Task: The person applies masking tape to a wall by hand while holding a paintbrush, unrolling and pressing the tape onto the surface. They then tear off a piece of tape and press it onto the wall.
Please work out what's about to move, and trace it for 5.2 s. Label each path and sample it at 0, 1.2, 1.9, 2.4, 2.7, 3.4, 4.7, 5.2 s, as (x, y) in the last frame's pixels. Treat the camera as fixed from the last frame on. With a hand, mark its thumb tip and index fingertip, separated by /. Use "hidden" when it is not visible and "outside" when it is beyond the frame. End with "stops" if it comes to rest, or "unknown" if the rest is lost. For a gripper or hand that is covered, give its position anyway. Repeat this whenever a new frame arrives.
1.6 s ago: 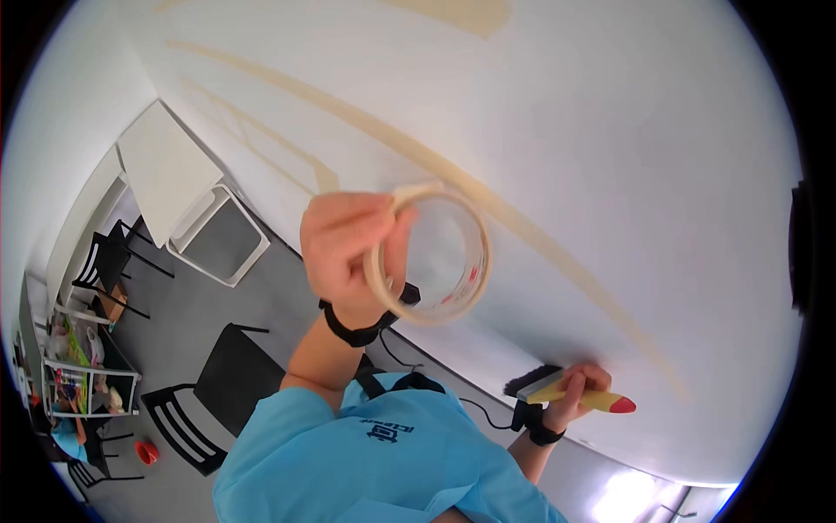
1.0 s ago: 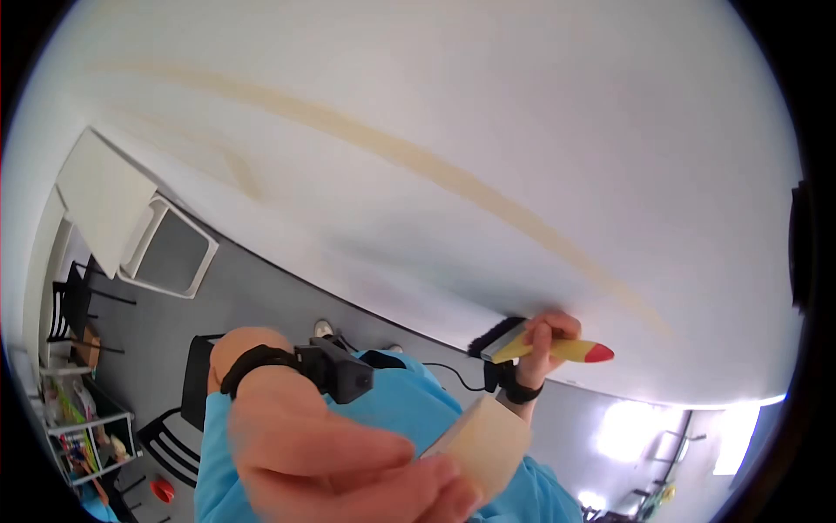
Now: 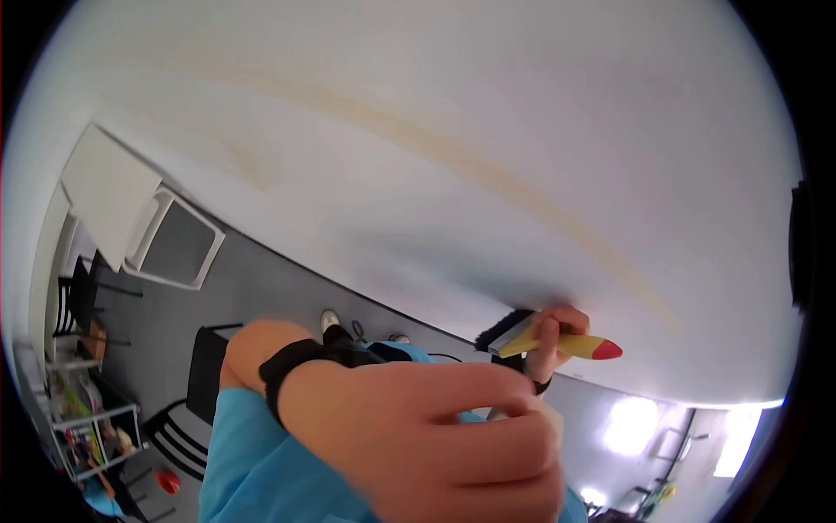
beige masking tape roll: (551, 422) (528, 415) (544, 414) (517, 404) (524, 407) (471, 434) (342, 223) (359, 204)
left hand: (551, 504)/(562, 472) (518, 429)/(518, 435) (511, 437)/(505, 442) (496, 513)/(495, 449) (502, 504)/(514, 445) (445, 501)/outside (324, 158)/(269, 150) (344, 174)/(315, 160)

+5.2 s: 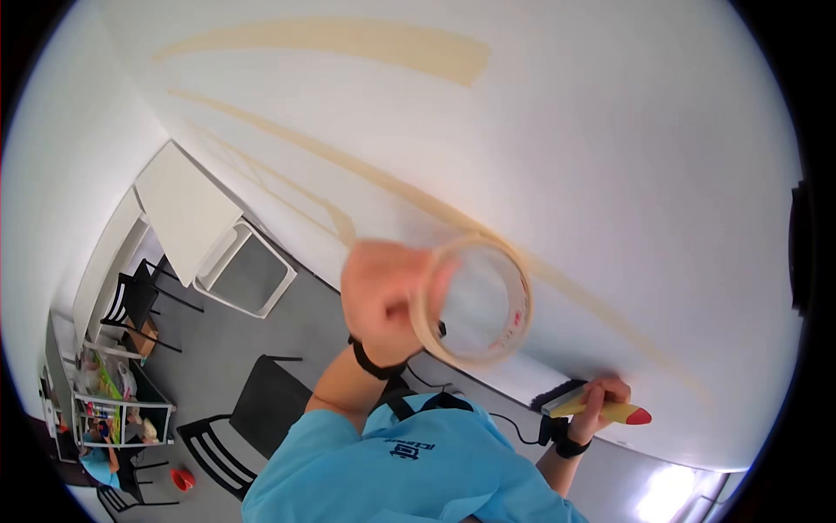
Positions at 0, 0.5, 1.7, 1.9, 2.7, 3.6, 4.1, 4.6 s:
beige masking tape roll: (470, 301) (472, 294) (510, 383) (477, 296) (536, 363) (545, 335) (558, 341) (572, 392)
left hand: (457, 272)/(445, 268) (467, 261)/(441, 255) (511, 325)/(503, 324) (491, 246)/(460, 236) (529, 314)/(515, 326) (538, 292)/(530, 284) (550, 292)/(538, 288) (568, 365)/(555, 372)

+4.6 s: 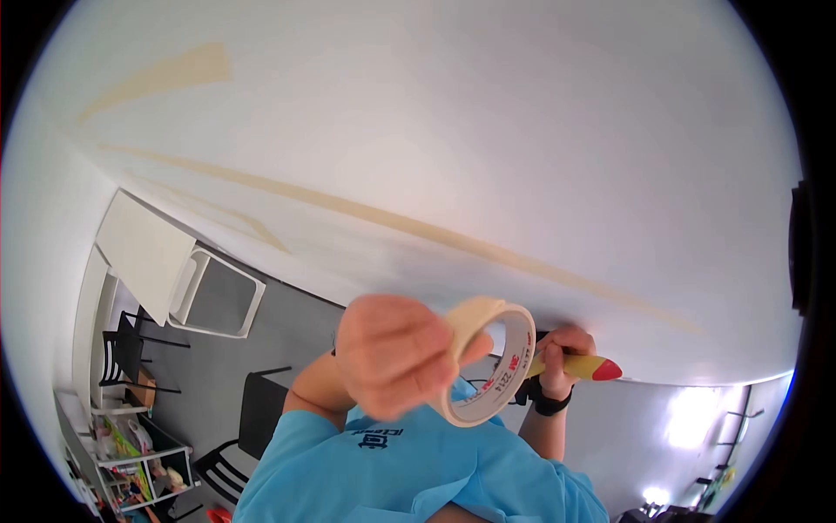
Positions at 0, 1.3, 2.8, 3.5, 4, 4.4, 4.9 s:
beige masking tape roll: (482, 362) (500, 329) (577, 348) (572, 344) (572, 347) (582, 387) (568, 345)
left hand: (475, 329)/(449, 342) (487, 268)/(474, 266) (568, 287)/(564, 293) (559, 283)/(557, 281) (554, 288)/(561, 289) (561, 340)/(567, 370) (553, 296)/(551, 297)

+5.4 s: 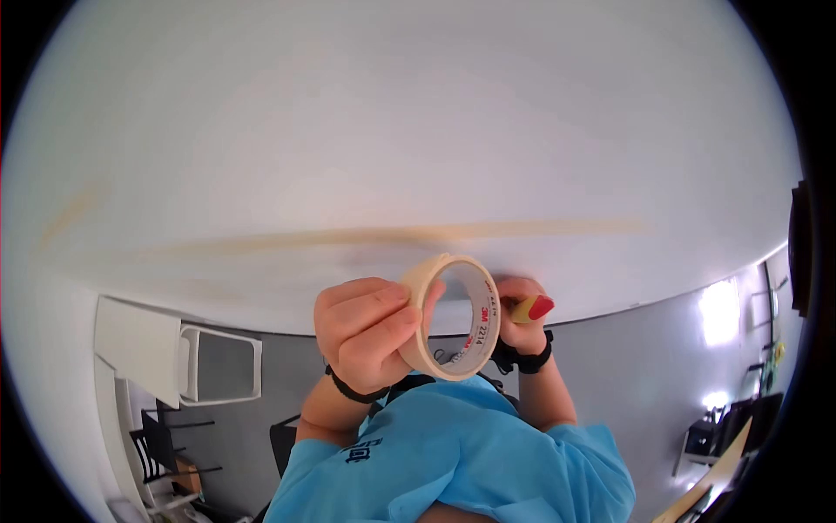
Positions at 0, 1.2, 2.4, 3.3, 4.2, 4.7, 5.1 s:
beige masking tape roll: (449, 316) (158, 279) (151, 279) (142, 285) (137, 280) (137, 280) (122, 278)
yellow paintbrush with red tip: (512, 312) (465, 313) stops
left hand: (436, 284)/(413, 302) (143, 248)/(138, 257) (135, 250)/(129, 263) (123, 267)/(118, 280) (120, 257)/(114, 268) (117, 261)/(114, 271) (112, 253)/(112, 261)
right hand: (490, 296)/(491, 295) (455, 278)/(460, 274) stops

